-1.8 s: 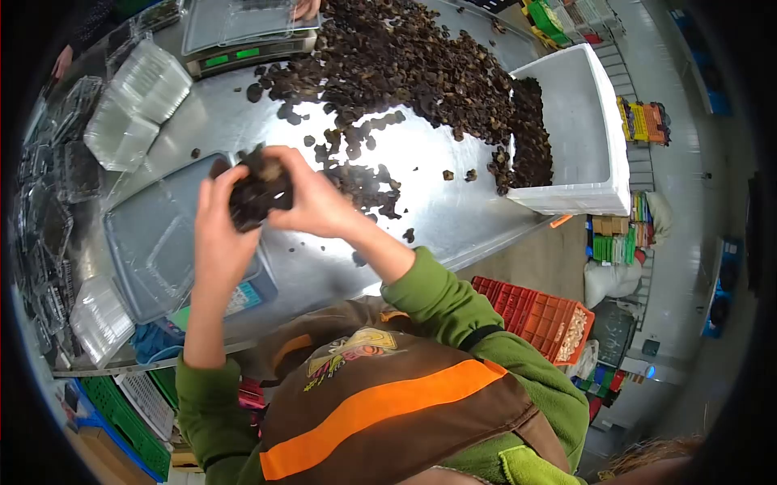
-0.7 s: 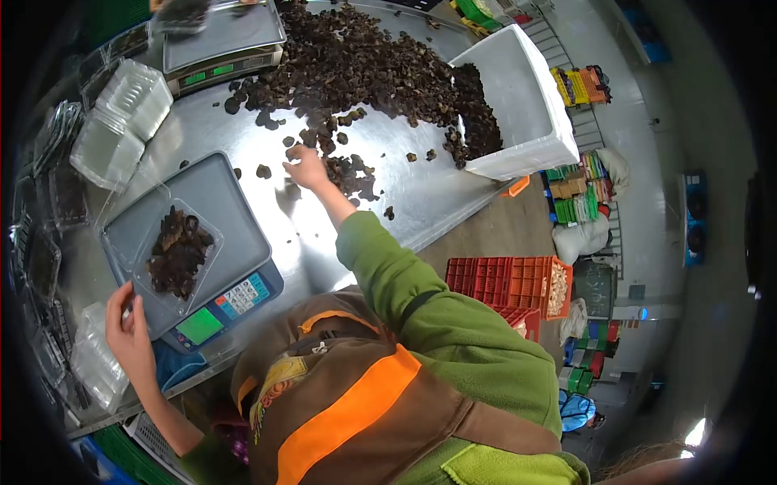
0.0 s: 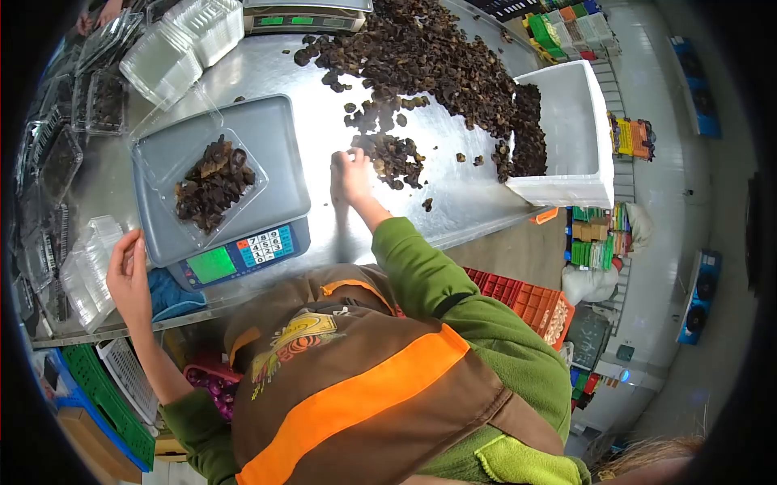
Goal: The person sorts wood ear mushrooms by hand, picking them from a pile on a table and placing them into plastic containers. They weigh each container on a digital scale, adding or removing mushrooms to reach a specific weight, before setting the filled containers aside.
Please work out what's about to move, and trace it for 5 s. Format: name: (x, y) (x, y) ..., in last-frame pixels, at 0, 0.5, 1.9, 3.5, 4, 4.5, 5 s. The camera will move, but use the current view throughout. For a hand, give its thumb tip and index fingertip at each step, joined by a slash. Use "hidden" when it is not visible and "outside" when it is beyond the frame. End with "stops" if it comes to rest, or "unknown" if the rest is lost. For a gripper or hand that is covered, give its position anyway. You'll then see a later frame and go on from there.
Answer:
left hand: (137, 245)/(137, 233) (139, 240)/(138, 228) (189, 243)/(176, 227) (136, 226)/(129, 218) (302, 196)/(294, 169) (354, 170)/(346, 139) (348, 134)/(337, 104)
right hand: (342, 166)/(340, 155) (298, 150)/(303, 134) (269, 181)/(265, 176) (398, 215)/(406, 202) (397, 224)/(399, 211) (476, 168)/(487, 158) (462, 120)/(477, 108)

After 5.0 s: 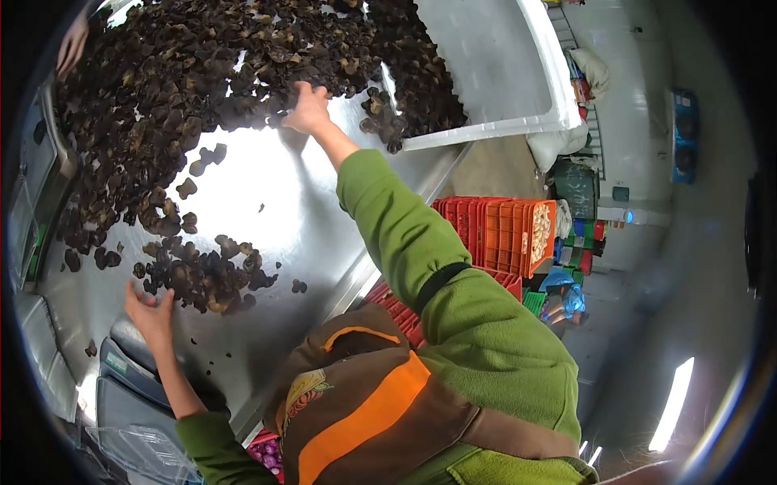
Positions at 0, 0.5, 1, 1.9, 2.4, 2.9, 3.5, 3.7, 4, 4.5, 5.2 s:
handful of wood ear mushrooms: hidden (178, 208) (165, 351) (160, 469) (161, 467) (161, 467) (161, 467) (161, 467) (161, 467) (160, 468) (149, 471)
left hand: (165, 292)/(129, 277) (189, 236)/(157, 195) (179, 392)/(129, 374) outside outside outside outside outside/(130, 474) outside/(139, 479) outside outside
right hand: (280, 124)/(296, 83) (195, 224)/(177, 182) (192, 383)/(139, 355) (167, 474)/(146, 473) (195, 352)/(186, 326) (276, 293)/(292, 267) (253, 301)/(265, 284) (186, 355)/(185, 328) (152, 445)/(137, 428) (161, 446)/(149, 430) (162, 460)/(153, 446)

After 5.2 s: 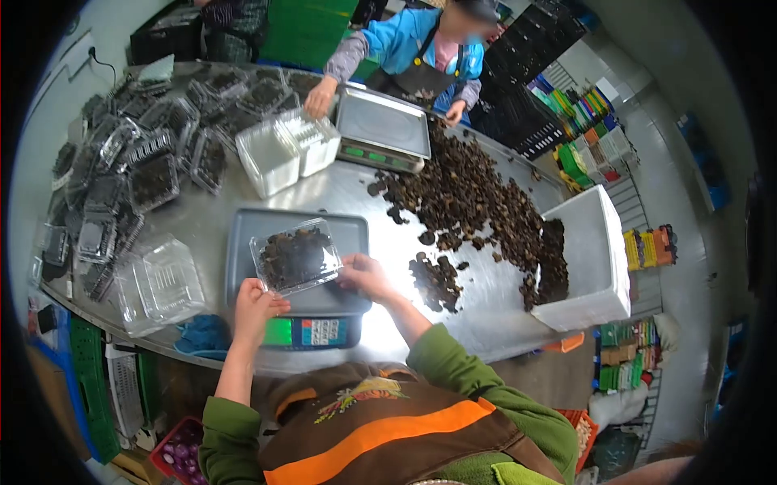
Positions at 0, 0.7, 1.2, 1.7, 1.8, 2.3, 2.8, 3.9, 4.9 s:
clear plastic clamshell container: hidden (157, 284) (135, 237) (288, 256) stops
handful of wood ear mushrooms: hidden hidden hidden (438, 280) (438, 280) (431, 278) (423, 280) (423, 280) (341, 258)
left hand: (269, 291)/(263, 284) (193, 292)/(182, 290) (175, 270)/(171, 267) (364, 303)/(367, 275) (405, 304)/(409, 275) (425, 285)/(421, 264) (401, 245)/(393, 240) (416, 286)/(421, 249) (360, 268)/(364, 229)
right hand: (340, 268)/(337, 263) (359, 307)/(354, 298) (448, 273)/(447, 270) (460, 311)/(470, 298) (460, 316)/(475, 299) (453, 287)/(457, 271) (464, 240)/(468, 233) (464, 286)/(465, 259) (364, 275)/(361, 234)

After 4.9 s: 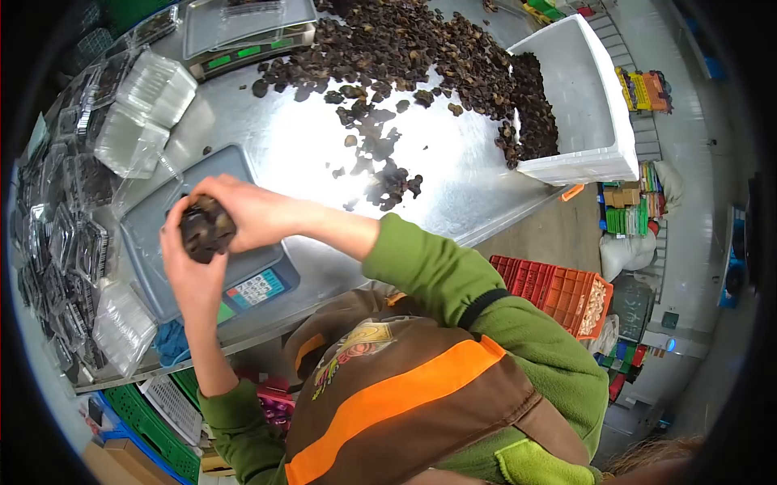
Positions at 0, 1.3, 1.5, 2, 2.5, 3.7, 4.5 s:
handful of wood ear mushrooms: (206, 227) (178, 243) stops
small pinch of wood ear mushrooms: hidden (378, 188) (360, 188) (242, 208) (185, 239) hidden hidden
left hand: (217, 242)/(189, 198) (133, 295)/(117, 285) (136, 302)/(121, 292) (145, 293)/(135, 282) (142, 308)/(135, 298) (164, 286)/(146, 272) (121, 240)/(113, 240)
right hand: (228, 246)/(199, 198) (360, 201)/(399, 176) (355, 197)/(366, 181) (242, 220)/(242, 205) (194, 234)/(189, 214) (354, 213)/(368, 197) (187, 263)/(174, 239)

